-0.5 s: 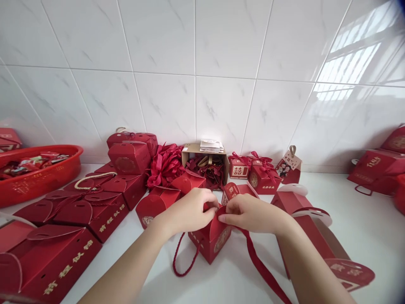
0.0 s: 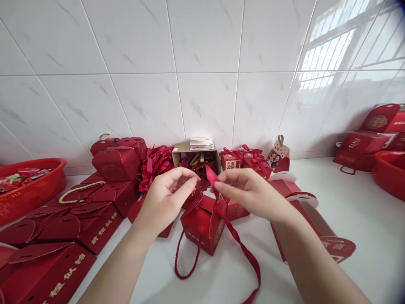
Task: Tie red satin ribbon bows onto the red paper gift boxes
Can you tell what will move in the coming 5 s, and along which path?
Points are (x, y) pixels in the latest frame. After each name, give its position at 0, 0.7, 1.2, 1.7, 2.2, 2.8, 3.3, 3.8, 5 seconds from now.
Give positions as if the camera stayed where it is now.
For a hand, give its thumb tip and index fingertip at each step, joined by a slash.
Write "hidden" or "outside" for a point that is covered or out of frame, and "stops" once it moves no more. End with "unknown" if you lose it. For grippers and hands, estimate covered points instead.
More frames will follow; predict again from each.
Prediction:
red gift box with cord handle: (204, 225) (212, 236) (218, 243) (218, 238) (218, 238) (232, 292) outside stops
red satin ribbon: (234, 232) (234, 234) (241, 241) (225, 216) (235, 224) (256, 279) (244, 277) (239, 272) (245, 297)
left hand: (198, 181)/(199, 186) (203, 216)/(202, 207) (205, 223)/(206, 212) (167, 179)/(166, 189) (214, 199)/(209, 196) (223, 268)/(201, 284) (199, 272)/(187, 273) outside/(200, 280) (159, 242)/(164, 222)
right hand: (214, 183)/(215, 195) (214, 203)/(224, 213) (214, 212)/(219, 217) (228, 183)/(228, 190) (237, 222)/(247, 224) (271, 284)/(288, 286) (276, 265)/(288, 277) unknown

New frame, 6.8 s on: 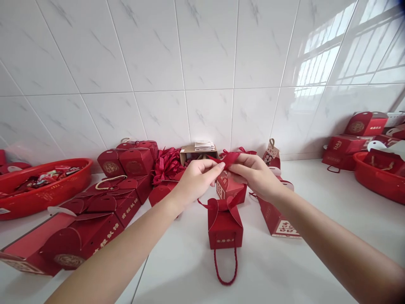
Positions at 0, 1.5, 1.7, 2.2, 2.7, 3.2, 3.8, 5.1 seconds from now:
red gift box with cord handle: (225, 225) (225, 225) (222, 222) (225, 230) (225, 231) (229, 236) (229, 237) (221, 235)
red satin ribbon: (227, 162) (220, 206) (220, 204) (224, 218) (223, 221) (238, 217) (237, 226) (219, 214)
left hand: (226, 163)/(222, 178) (190, 209)/(184, 219) (211, 205)/(204, 207) (217, 220)/(207, 215) (214, 225)/(195, 225) (237, 226)/(231, 223) (219, 217)/(225, 219) (208, 215)/(205, 208)
right hand: (226, 165)/(224, 167) (255, 199)/(246, 197) (231, 204)/(229, 206) (235, 214)/(249, 222) (242, 218)/(264, 228) (248, 211)/(250, 224) (243, 229)/(247, 236) (224, 213)/(222, 220)

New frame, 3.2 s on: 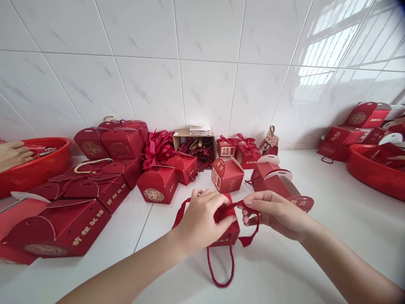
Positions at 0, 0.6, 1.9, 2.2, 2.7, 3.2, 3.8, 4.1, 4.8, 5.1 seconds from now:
red gift box with cord handle: (223, 225) (223, 227) (215, 226) (215, 226) (214, 232) (216, 232) (215, 232) (214, 230) stops
red satin ribbon: (234, 207) (233, 216) (213, 203) (213, 206) (209, 198) (214, 201) (214, 202) (214, 202) (215, 204) (217, 206)
left hand: (232, 215)/(227, 213) (213, 206)/(220, 209) (201, 204)/(199, 197) (198, 195)/(193, 210) (218, 185)/(218, 200) (219, 209)/(215, 192) (208, 211)/(212, 213) (204, 210)/(212, 212) (210, 203)/(209, 203) (213, 210)/(211, 213)
right hand: (247, 202)/(248, 215) (240, 220)/(243, 227) (219, 203)/(216, 209) (220, 204)/(217, 213) (214, 211)/(211, 211) (215, 204)/(220, 221) (218, 204)/(214, 206) (218, 210)/(213, 209) (219, 203)/(215, 217) (219, 206)/(214, 215)

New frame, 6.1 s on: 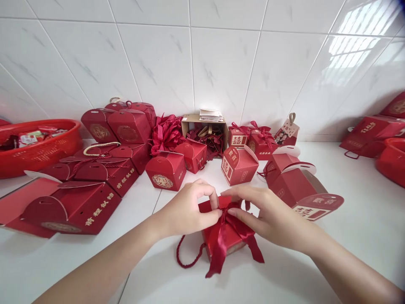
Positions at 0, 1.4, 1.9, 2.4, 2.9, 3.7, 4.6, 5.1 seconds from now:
left hand: (219, 212)/(215, 213) (217, 212)/(219, 218) (224, 232)/(210, 220) (215, 214)/(208, 214) (219, 216)/(203, 216) (231, 209)/(222, 216) (232, 215)/(219, 215) (232, 216)/(220, 214)
right hand: (233, 209)/(220, 201) (240, 225)/(217, 234) (238, 226)/(217, 239) (237, 225)/(217, 240) (239, 222)/(219, 240) (246, 197)/(246, 202) (242, 188)/(247, 194) (237, 213)/(239, 205)

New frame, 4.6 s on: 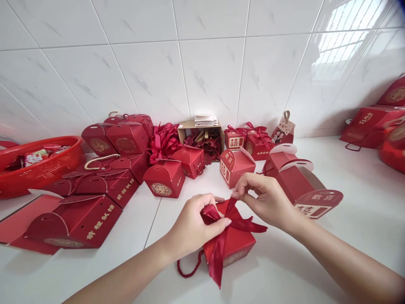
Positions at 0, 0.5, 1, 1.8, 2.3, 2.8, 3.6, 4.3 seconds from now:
red gift box with cord handle: (228, 236) (228, 236) (228, 236) (228, 236) (222, 230) (251, 161) (252, 120) (252, 122)
red satin ribbon: (227, 218) (227, 218) (227, 219) (226, 215) (218, 214) (255, 135) (257, 110) (255, 111)
left hand: (229, 220)/(215, 220) (229, 221)/(217, 220) (230, 224)/(217, 223) (224, 217)/(213, 218) (212, 192)/(200, 207) (199, 179)/(201, 187) (208, 196)/(206, 189) (207, 192)/(204, 187)
right hand: (238, 192)/(242, 197) (233, 218)/(236, 209) (231, 210)/(243, 215) (232, 205)/(244, 212) (244, 268)/(218, 184) (258, 169)/(256, 136) (242, 117)/(264, 108) (212, 149)/(218, 158)

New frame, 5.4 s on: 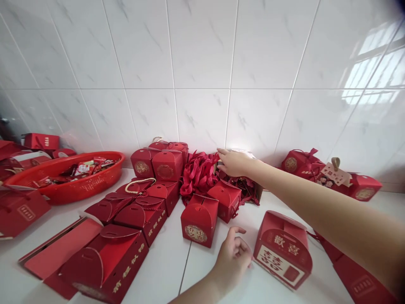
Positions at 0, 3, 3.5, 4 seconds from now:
small red gift box with double-happiness label: (283, 250) (283, 250) (283, 243) (275, 251)
left hand: (252, 255)/(247, 236) (320, 224)/(343, 246) (290, 237)/(286, 232) (309, 249)/(305, 258)

